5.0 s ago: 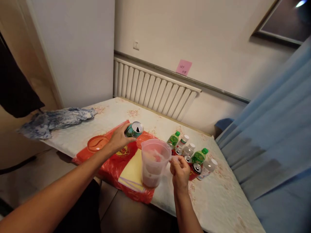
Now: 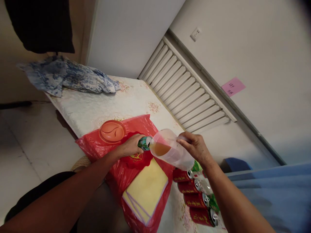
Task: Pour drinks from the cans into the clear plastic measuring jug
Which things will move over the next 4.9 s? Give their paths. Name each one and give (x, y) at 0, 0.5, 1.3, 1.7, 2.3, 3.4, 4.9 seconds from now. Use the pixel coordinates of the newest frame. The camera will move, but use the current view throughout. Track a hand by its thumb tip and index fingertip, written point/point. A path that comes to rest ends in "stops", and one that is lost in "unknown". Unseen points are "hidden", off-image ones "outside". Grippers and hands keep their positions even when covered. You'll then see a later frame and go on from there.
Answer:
clear plastic measuring jug: (171, 150) (171, 149) (170, 149) (170, 148) (170, 149) (174, 145) (153, 140)
green drink can: (145, 143) (145, 144) (144, 144) (144, 144) (144, 144) (144, 137) (127, 141)
left hand: (141, 151)/(147, 140) (141, 151)/(147, 141) (140, 152)/(146, 142) (141, 151)/(147, 142) (140, 152)/(147, 142) (142, 145)/(146, 133) (130, 148)/(126, 133)
right hand: (177, 140)/(178, 142) (176, 140)/(177, 141) (175, 140)/(176, 141) (175, 140)/(176, 141) (175, 141)/(176, 141) (201, 136)/(197, 144) (169, 197)/(168, 193)

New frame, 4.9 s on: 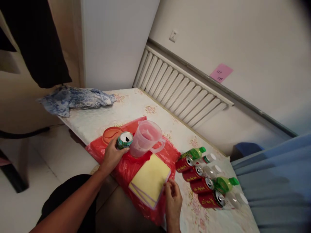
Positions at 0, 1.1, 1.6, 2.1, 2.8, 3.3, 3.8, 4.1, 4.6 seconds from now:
green drink can: (124, 141) (191, 223) (213, 229) (230, 227) (230, 219) (228, 218) (228, 217) (228, 216) (228, 214)
left hand: (128, 146)/(122, 135) (180, 227)/(179, 198) (171, 189)/(170, 178) (161, 173)/(160, 163) stops
right hand: (168, 183)/(168, 180) (174, 225)/(181, 201) (197, 227)/(205, 213) (216, 223)/(225, 216) (217, 213)/(227, 210) (215, 216)/(223, 216) (216, 215)/(223, 214) stops

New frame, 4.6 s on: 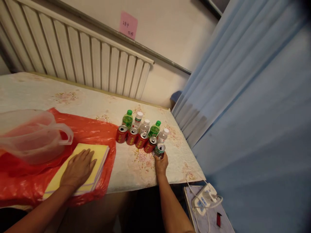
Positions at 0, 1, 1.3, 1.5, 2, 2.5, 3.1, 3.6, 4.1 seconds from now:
left hand: (94, 160)/(93, 152) (90, 164)/(89, 149) (89, 164)/(89, 149) (89, 165)/(89, 149) (89, 165)/(90, 150) (89, 165)/(90, 150) (89, 165)/(90, 150) (89, 166)/(93, 154) (87, 167)/(95, 158)
right hand: (157, 155)/(162, 151) (120, 164)/(127, 149) (120, 165)/(127, 149) (120, 165)/(126, 150) (121, 164)/(126, 149) (120, 165)/(126, 149) (120, 164)/(125, 150) (118, 164)/(122, 152) (117, 165)/(118, 159)

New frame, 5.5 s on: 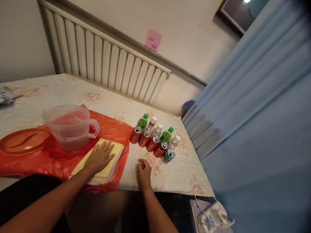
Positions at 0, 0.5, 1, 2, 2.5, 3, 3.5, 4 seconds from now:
green drink can: (168, 156) (168, 156) (168, 158) (129, 140) (87, 108) (68, 106) (69, 105) (55, 104)
right hand: (140, 164)/(138, 161) (168, 160)/(176, 155) (164, 160)/(170, 154) (129, 147)/(137, 135) (103, 118)/(98, 103) (95, 112)/(79, 100) (94, 107)/(79, 100) (84, 105)/(66, 101)

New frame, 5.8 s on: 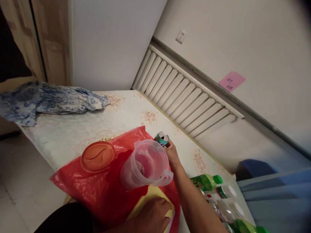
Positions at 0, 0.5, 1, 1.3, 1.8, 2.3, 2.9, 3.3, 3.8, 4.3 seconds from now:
green drink can: (161, 140) (149, 139) (139, 139) stops
red drink can with dark rim: outside outside outside outside outside outside outside (213, 209) (184, 161) (176, 156)
left hand: (167, 218)/(173, 216) (163, 225)/(165, 218) (164, 214)/(169, 212) (166, 206)/(169, 203) (167, 205)/(167, 201) (167, 205)/(168, 201) (166, 205)/(168, 201) (164, 206)/(167, 203) (163, 207)/(168, 204) (163, 207)/(167, 208)

